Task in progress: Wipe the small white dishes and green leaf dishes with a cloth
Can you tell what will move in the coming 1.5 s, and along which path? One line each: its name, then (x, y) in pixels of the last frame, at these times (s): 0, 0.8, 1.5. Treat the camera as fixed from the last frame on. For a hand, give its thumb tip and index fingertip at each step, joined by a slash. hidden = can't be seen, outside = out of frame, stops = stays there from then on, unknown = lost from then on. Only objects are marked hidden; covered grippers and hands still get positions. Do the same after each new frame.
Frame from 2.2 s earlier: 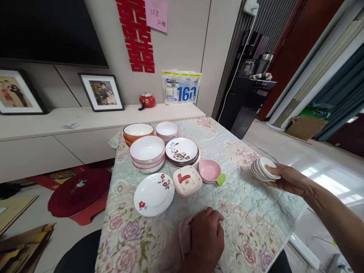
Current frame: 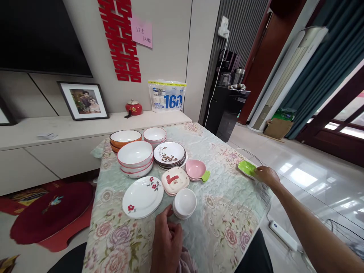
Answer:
green and white leaf dish: (249, 170) (210, 203) (213, 203)
left hand: (179, 222)/(171, 207) (176, 228)/(171, 207) (181, 232)/(173, 202)
right hand: (256, 170)/(256, 174) (213, 202)/(215, 203) (185, 201)/(182, 190)

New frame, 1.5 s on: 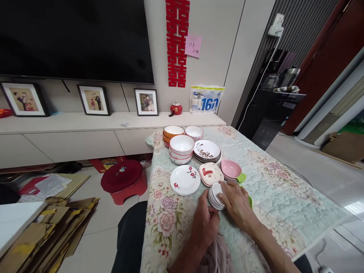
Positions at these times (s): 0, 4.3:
stack of small white dishes: (216, 196) (207, 203)
right hand: (221, 192)/(218, 183) (230, 209)/(225, 233)

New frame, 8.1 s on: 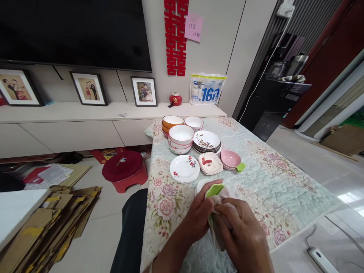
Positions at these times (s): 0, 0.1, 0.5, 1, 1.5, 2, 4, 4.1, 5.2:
green and white leaf dish: (214, 199) (217, 204) (217, 230) (207, 223) (190, 208) (212, 229) (221, 232) (221, 228) (206, 194)
pinkish-grey cloth: (220, 202) (224, 199) (221, 199) (211, 202) (189, 184) (216, 207) (212, 191) (216, 188) (216, 204)
left hand: (210, 195)/(221, 181) (217, 201)/(229, 187) (216, 198)/(230, 190) (200, 184)/(213, 177) (178, 174)/(189, 159) (204, 186)/(215, 178) (211, 190)/(223, 191) (208, 187)/(224, 187) (191, 181)/(209, 174)
right hand: (222, 215)/(216, 209) (219, 214)/(212, 210) (220, 208)/(215, 198) (238, 199)/(235, 183) (208, 200)/(211, 175) (227, 193)/(223, 182) (218, 199)/(209, 188) (222, 193)/(215, 184) (214, 225)/(208, 225)

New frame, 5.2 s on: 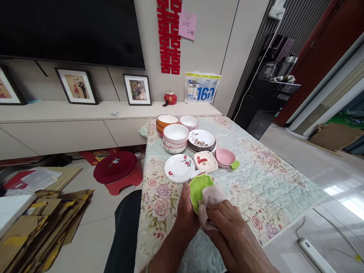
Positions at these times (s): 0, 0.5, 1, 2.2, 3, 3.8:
green and white leaf dish: (200, 193) (189, 160) (183, 161) (186, 164) (187, 164) (189, 155)
pinkish-grey cloth: (210, 203) (204, 161) (187, 150) (191, 151) (195, 151) (200, 159)
left hand: (186, 180)/(204, 173) (182, 157)/(187, 145) (181, 155)/(177, 146) (192, 169)/(183, 150) (190, 167)/(185, 150) (196, 167)/(188, 150)
right hand: (208, 224)/(202, 224) (205, 169)/(201, 165) (197, 149)/(189, 145) (198, 152)/(193, 148) (192, 155)/(190, 152) (196, 160)/(197, 161)

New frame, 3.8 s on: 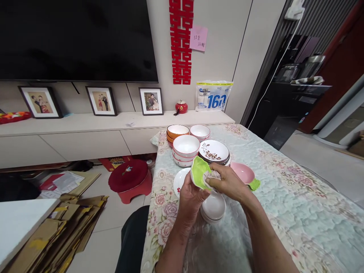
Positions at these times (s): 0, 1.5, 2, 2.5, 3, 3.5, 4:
green and white leaf dish: (201, 174) (205, 188) (207, 191) (208, 185) (209, 198) (211, 212) (217, 209)
pinkish-grey cloth: (213, 177) (233, 167) (207, 184) (204, 202) (202, 199) (210, 192) (226, 183)
left hand: (209, 190)/(199, 167) (188, 176)/(214, 180) (198, 189)/(199, 178) (195, 180)/(209, 175) unknown
right hand: (209, 179)/(209, 179) (230, 160)/(234, 152) (208, 185)/(204, 178) (211, 209)/(201, 196) (208, 194)/(202, 188) (214, 195)/(208, 195) (224, 180)/(221, 171)

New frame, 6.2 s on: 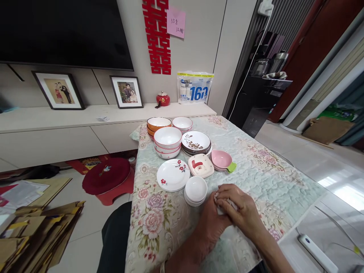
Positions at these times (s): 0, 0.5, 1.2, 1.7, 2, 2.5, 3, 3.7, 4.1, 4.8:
green and white leaf dish: (221, 209) (222, 212) (223, 217) (221, 214) (224, 214) (223, 211) (226, 215) (234, 207) (218, 211) (222, 211)
pinkish-grey cloth: (226, 202) (225, 185) (221, 189) (226, 207) (228, 195) (229, 210) (225, 189) (244, 190) (217, 201) (224, 200)
right hand: (221, 199)/(218, 200) (226, 183)/(224, 186) (222, 186)/(219, 186) (231, 216)/(225, 206) (231, 197)/(226, 196) (233, 220)/(227, 215) (229, 187)/(225, 190) (235, 188)/(232, 190) (222, 201)/(216, 198) (230, 204)/(225, 198)

